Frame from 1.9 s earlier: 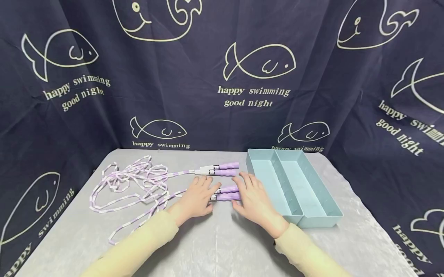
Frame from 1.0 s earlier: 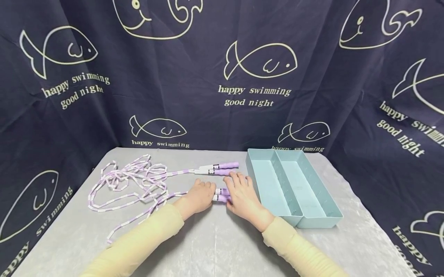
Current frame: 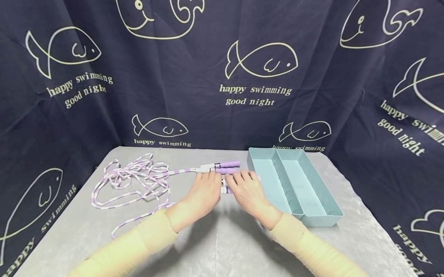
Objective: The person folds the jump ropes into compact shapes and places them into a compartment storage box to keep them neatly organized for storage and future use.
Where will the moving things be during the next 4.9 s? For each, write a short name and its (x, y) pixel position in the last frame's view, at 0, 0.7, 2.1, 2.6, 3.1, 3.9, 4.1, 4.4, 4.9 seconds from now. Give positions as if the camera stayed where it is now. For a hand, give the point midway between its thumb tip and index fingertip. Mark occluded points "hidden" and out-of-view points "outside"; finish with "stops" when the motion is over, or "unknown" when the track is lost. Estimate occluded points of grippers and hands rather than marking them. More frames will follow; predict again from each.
purple and white beaded jump rope: (223, 186) (223, 186) (222, 181) (231, 161) (237, 157) (224, 174) (223, 177) (217, 180) (214, 192)
left hand: (221, 188) (223, 188) (203, 198) (200, 206) (194, 207) (211, 169) (216, 162) (225, 159) (232, 153)
right hand: (236, 178) (236, 178) (250, 170) (263, 153) (274, 149) (252, 165) (246, 168) (237, 172) (230, 181)

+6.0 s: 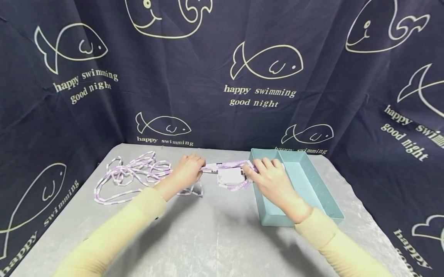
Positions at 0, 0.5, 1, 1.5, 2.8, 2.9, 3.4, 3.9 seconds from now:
purple and white beaded jump rope: (230, 175) (234, 167) (238, 158) (237, 162) (223, 187) (222, 189) (219, 197) (225, 196)
left hand: (206, 170) (203, 183) (208, 201) (221, 204) (229, 135) (227, 134) (223, 139) (216, 149)
right hand: (256, 168) (261, 161) (265, 155) (262, 158) (243, 177) (242, 179) (242, 183) (248, 182)

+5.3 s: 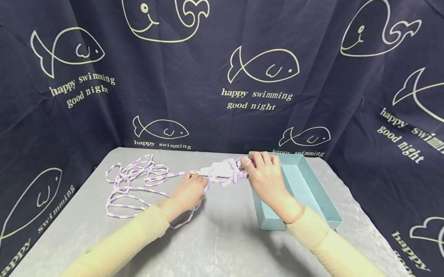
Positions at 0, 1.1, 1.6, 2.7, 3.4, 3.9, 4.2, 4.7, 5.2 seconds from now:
purple and white beaded jump rope: (226, 171) (229, 158) (231, 173) (212, 209) (208, 205) (214, 204) (223, 193) (230, 169) (234, 149)
left hand: (208, 191) (221, 200) (227, 165) (203, 138) (212, 155) (207, 157) (201, 159) (203, 177) (217, 191)
right hand: (253, 161) (252, 152) (244, 166) (230, 188) (229, 183) (236, 183) (247, 175) (257, 161) (260, 148)

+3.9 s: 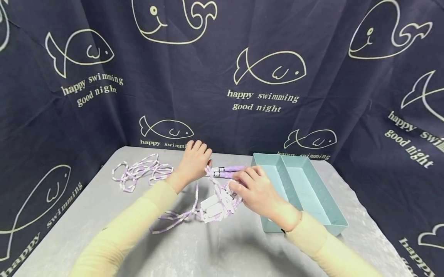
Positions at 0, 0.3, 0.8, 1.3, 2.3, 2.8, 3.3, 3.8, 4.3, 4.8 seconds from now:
purple and white beaded jump rope: (219, 204) (228, 193) (234, 169) (239, 150) (244, 154) (240, 171) (225, 197) (230, 200) (239, 191) (246, 173)
left hand: (212, 157) (206, 159) (207, 177) (222, 191) (232, 187) (236, 155) (228, 143) (221, 145) (206, 149) (199, 164)
right hand: (241, 183) (252, 175) (262, 162) (266, 149) (267, 151) (255, 163) (243, 183) (249, 181) (259, 172) (269, 158)

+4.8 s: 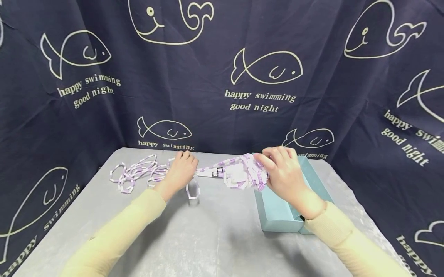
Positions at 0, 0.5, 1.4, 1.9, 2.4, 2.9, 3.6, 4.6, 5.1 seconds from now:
purple and white beaded jump rope: (244, 173) (246, 144) (251, 143) (238, 162) (229, 192) (234, 196) (246, 182) (251, 169) (250, 165)
left hand: (197, 165) (208, 181) (224, 186) (220, 163) (214, 147) (211, 151) (198, 158) (198, 165) (199, 183)
right hand: (266, 158) (270, 136) (273, 135) (258, 153) (243, 175) (246, 175) (261, 166) (265, 156) (270, 155)

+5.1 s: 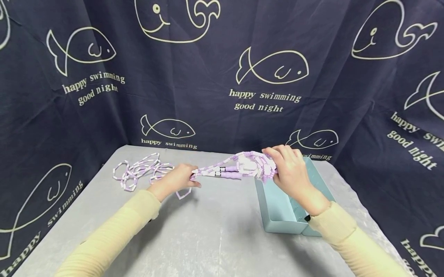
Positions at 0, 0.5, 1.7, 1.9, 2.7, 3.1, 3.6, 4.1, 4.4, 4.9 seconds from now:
purple and white beaded jump rope: (255, 165) (252, 166) (248, 168) (245, 167) (231, 188) (227, 206) (237, 183) (251, 154) (253, 149) (242, 163)
left hand: (202, 182) (209, 186) (207, 178) (218, 172) (233, 149) (226, 141) (233, 152) (237, 170) (239, 175) (247, 180)
right hand: (275, 155) (274, 156) (274, 154) (272, 153) (248, 171) (241, 182) (247, 171) (266, 155) (273, 151) (265, 158)

